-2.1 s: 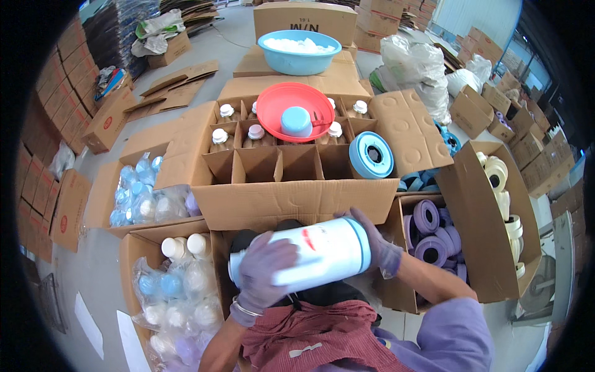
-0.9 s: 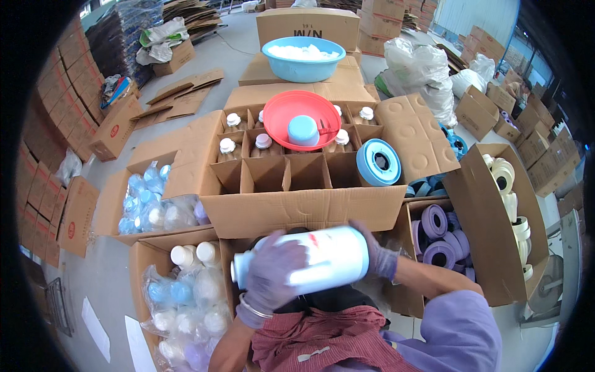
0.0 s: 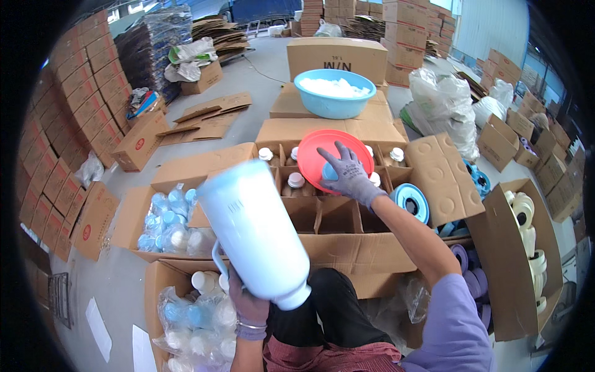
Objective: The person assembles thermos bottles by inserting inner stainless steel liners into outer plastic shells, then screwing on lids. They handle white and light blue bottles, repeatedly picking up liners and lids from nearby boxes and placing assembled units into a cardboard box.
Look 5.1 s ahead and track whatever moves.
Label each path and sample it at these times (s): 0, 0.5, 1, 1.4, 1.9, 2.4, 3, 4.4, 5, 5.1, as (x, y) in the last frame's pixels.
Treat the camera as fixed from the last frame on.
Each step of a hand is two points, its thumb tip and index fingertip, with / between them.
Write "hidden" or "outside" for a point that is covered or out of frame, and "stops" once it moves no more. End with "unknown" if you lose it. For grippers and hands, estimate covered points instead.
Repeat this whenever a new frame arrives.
light blue thermos body: (255, 232) (272, 201) (265, 271) (273, 302) (275, 313) (275, 301) (320, 330) (314, 342) stops
light blue cup lid: (331, 172) (332, 250) (247, 327) hidden hidden hidden (296, 291) (295, 298) stops
red two-pronged tool: (355, 176) (355, 176) (340, 174) (323, 281) (335, 311) (333, 282) (344, 170) stops
clear plastic bag: hidden hidden hidden hidden hidden hidden (411, 295) (295, 288) (303, 285) (302, 286)
left hand: (262, 273)/(239, 254) (291, 248)/(274, 227) (229, 280)/(233, 268) (241, 289)/(251, 292) (248, 288)/(254, 292) (236, 289)/(240, 283) (275, 303)/(280, 285) (316, 357)/(277, 332) outside/(281, 363) (276, 361)/(266, 350)
right hand: (325, 180)/(325, 156) (333, 251)/(334, 234) (344, 177)/(344, 166) (322, 275)/(310, 269) (326, 301)/(319, 302) (326, 289)/(329, 279) (410, 265)/(418, 257) (341, 323)/(342, 315) (352, 350)/(349, 344) (351, 349)/(349, 344)

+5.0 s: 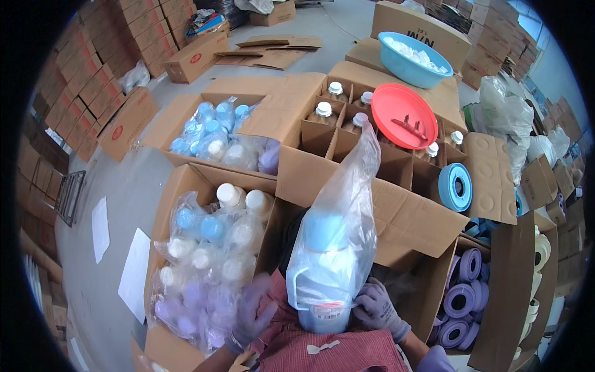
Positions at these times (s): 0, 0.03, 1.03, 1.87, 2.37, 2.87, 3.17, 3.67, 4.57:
light blue thermos body: (324, 284) (324, 284) (199, 213) (206, 194) stops
light blue cup lid: (325, 230) (324, 230) (158, 241) (198, 183) stops
clear plastic bag: (337, 223) (335, 223) (195, 218) (204, 191) stops
white thermos shell: (238, 205) (238, 205) (238, 205) (227, 202) (336, 189) (351, 244) (351, 244) (351, 244) (300, 283)
white cup lid: (238, 190) (238, 190) (238, 190) (222, 185) (240, 234) (390, 121) (405, 127) stops
shiny silver thermos liner: (454, 142) (454, 142) (454, 142) (454, 142) (454, 142) (454, 142) (454, 147) (467, 107) (332, 299)
left hand: (284, 313)/(283, 298) (280, 294)/(275, 278) (195, 248)/(194, 241) (229, 204)/(220, 182) (238, 245)/(224, 223) (390, 135)/(396, 111) (382, 166)/(390, 141) (408, 142)/(399, 119) (279, 286)/(275, 261)
right hand: (355, 309)/(356, 301) (355, 307)/(356, 300) (259, 219)/(255, 210) (285, 239)/(279, 227) (395, 175)/(384, 179) (397, 191)/(399, 186) (448, 146)/(456, 137) (499, 126)/(504, 120) (339, 323)/(346, 273)

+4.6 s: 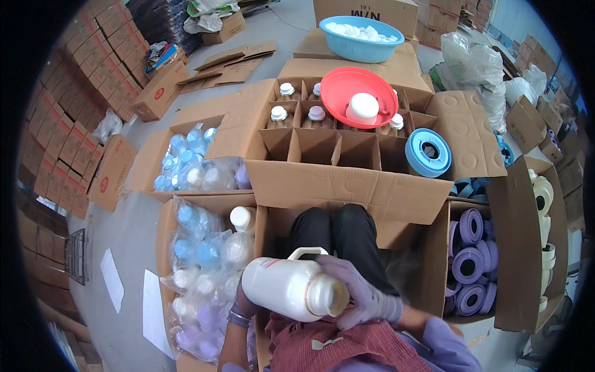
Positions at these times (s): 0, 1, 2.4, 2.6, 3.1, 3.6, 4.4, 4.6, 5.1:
white thermos shell: (288, 287) (291, 248) (357, 273) (347, 277) (324, 269) (324, 269) (324, 269) (324, 269) (328, 272)
shiny silver thermos liner: (327, 296) (326, 218) hidden hidden (315, 241) (315, 241) (315, 241) (315, 241) hidden
white round thermos base: hidden hidden hidden hidden (429, 148) (273, 155) (307, 166) (290, 211) (328, 232)
white round thermos base: hidden hidden hidden hidden (478, 97) (336, 143) stops
left hand: (279, 293)/(269, 270) (292, 268)/(287, 247) (351, 242)/(354, 233) (352, 246)/(356, 232) (377, 184)/(366, 148) (251, 169)/(257, 155) (303, 200)/(289, 163) (289, 233)/(288, 202) (324, 250)/(320, 230)
right hand: (333, 319)/(327, 270) (314, 238)/(319, 191) (522, 266)/(529, 261) (534, 243)/(543, 238) (460, 136)/(483, 102) (325, 165)/(320, 137) (315, 172)/(302, 186) (344, 180)/(334, 193) (336, 225)/(325, 222)

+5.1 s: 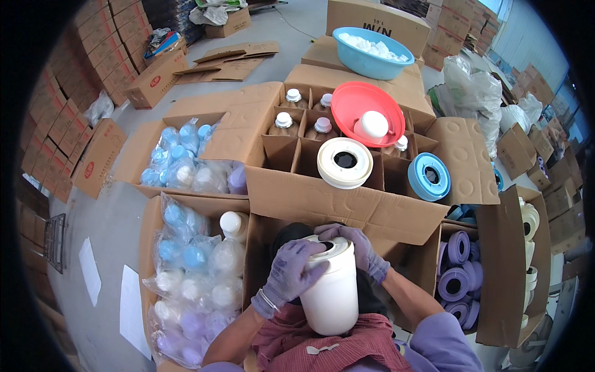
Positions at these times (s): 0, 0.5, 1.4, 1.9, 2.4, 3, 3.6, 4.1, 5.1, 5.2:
red two-pronged tool: hidden hidden (396, 131) (396, 131) (396, 131) (396, 131) (396, 131) (380, 127) (377, 229) (376, 231)
white thermos shell: (328, 290) (377, 300) (365, 290) (364, 272) (351, 273) (359, 282) (359, 285) (338, 278) (348, 294) (348, 295)
white round thermos base: (325, 249) (405, 277) (405, 279) (402, 260) (388, 253) (387, 244) (378, 244) (341, 246) (353, 268) (353, 269)
left hand: (321, 267)/(318, 247) (339, 312)/(342, 300) (331, 290)/(342, 276) (322, 264)/(331, 253) (312, 254)/(319, 252) (316, 270)/(322, 268) (310, 280)/(306, 265) (326, 230)/(332, 229) (336, 271)/(330, 246) (337, 271)/(331, 246)
right hand: (333, 243)/(322, 238) (398, 284)/(400, 260) (411, 244)/(390, 240) (408, 230)/(385, 224) (399, 240)/(391, 217) (393, 270)/(378, 220) (360, 242)/(350, 227) (372, 123)/(367, 114) (366, 237)/(374, 238) (362, 243)/(372, 242)

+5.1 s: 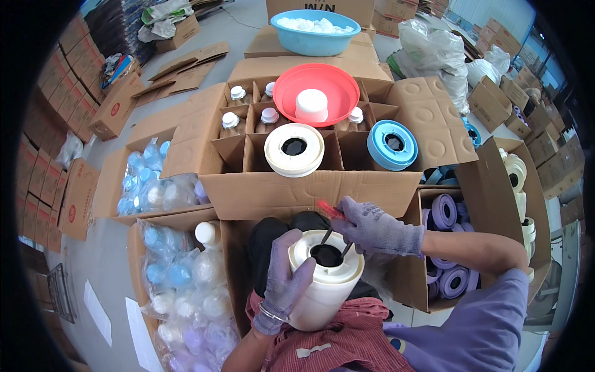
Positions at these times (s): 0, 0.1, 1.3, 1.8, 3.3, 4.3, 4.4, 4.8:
red two-pronged tool: (335, 216) (332, 218) (297, 257) (300, 183) hidden (323, 93) stops
white thermos shell: (321, 288) (321, 289) (322, 305) (318, 294) (231, 243) (316, 279) (318, 285) (322, 282)
white cup lid: (311, 105) (311, 105) (311, 105) (311, 105) (315, 102) (299, 228) (296, 238) (296, 230)
white round thermos base: (326, 258) (327, 259) (327, 284) (316, 275) (170, 224) (310, 331) hidden hidden
left hand: (309, 264)/(298, 239) (310, 264)/(299, 238) (308, 267)/(317, 253) (304, 246)/(327, 243) (204, 271)/(210, 285) (281, 294)/(272, 258) (279, 302)/(274, 273) (274, 286)/(272, 260)
right hand: (333, 224)/(343, 222) (328, 231)/(341, 228) (305, 276)/(310, 261) (304, 202)/(303, 200) (311, 109)/(313, 86) (284, 227)/(281, 215) (305, 234)/(306, 225) (274, 242)/(273, 220)

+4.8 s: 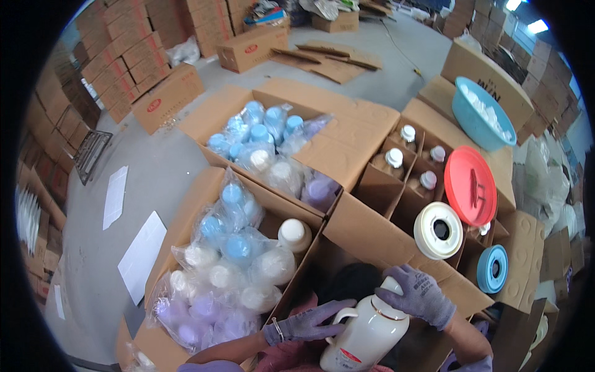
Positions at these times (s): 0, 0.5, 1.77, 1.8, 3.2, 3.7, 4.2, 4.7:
white thermos shell: (365, 337) (335, 339) (335, 339) (335, 339) (262, 185) (273, 154) (278, 151) (278, 151)
white cup lid: (394, 294) (365, 294) (365, 294) (365, 294) (206, 187) (270, 140) (277, 137) (277, 137)
clear plastic bag: hidden (404, 335) (396, 289) (392, 298) (252, 182) (271, 143) (277, 141) (277, 141)
light blue thermos shell: hidden hidden hidden hidden (289, 136) (289, 136) (301, 133) (297, 88)
light blue cup lid: (295, 124) (295, 124) (295, 124) (295, 124) (295, 124) (295, 124) (299, 126) (276, 102)
left hand: (342, 327)/(353, 303) (329, 260)/(341, 248) (313, 288)/(316, 284) (310, 310)/(315, 309) (246, 219)/(247, 214) (279, 154)/(275, 156) (303, 129)/(289, 119) (285, 120)/(268, 87)
right hand: (378, 297)/(384, 275) (426, 321)/(425, 322) (386, 321)/(403, 292) (382, 333)/(404, 303) (332, 222)/(325, 192) (336, 182)/(342, 177) (334, 183)/(340, 174) (335, 160)/(338, 137)

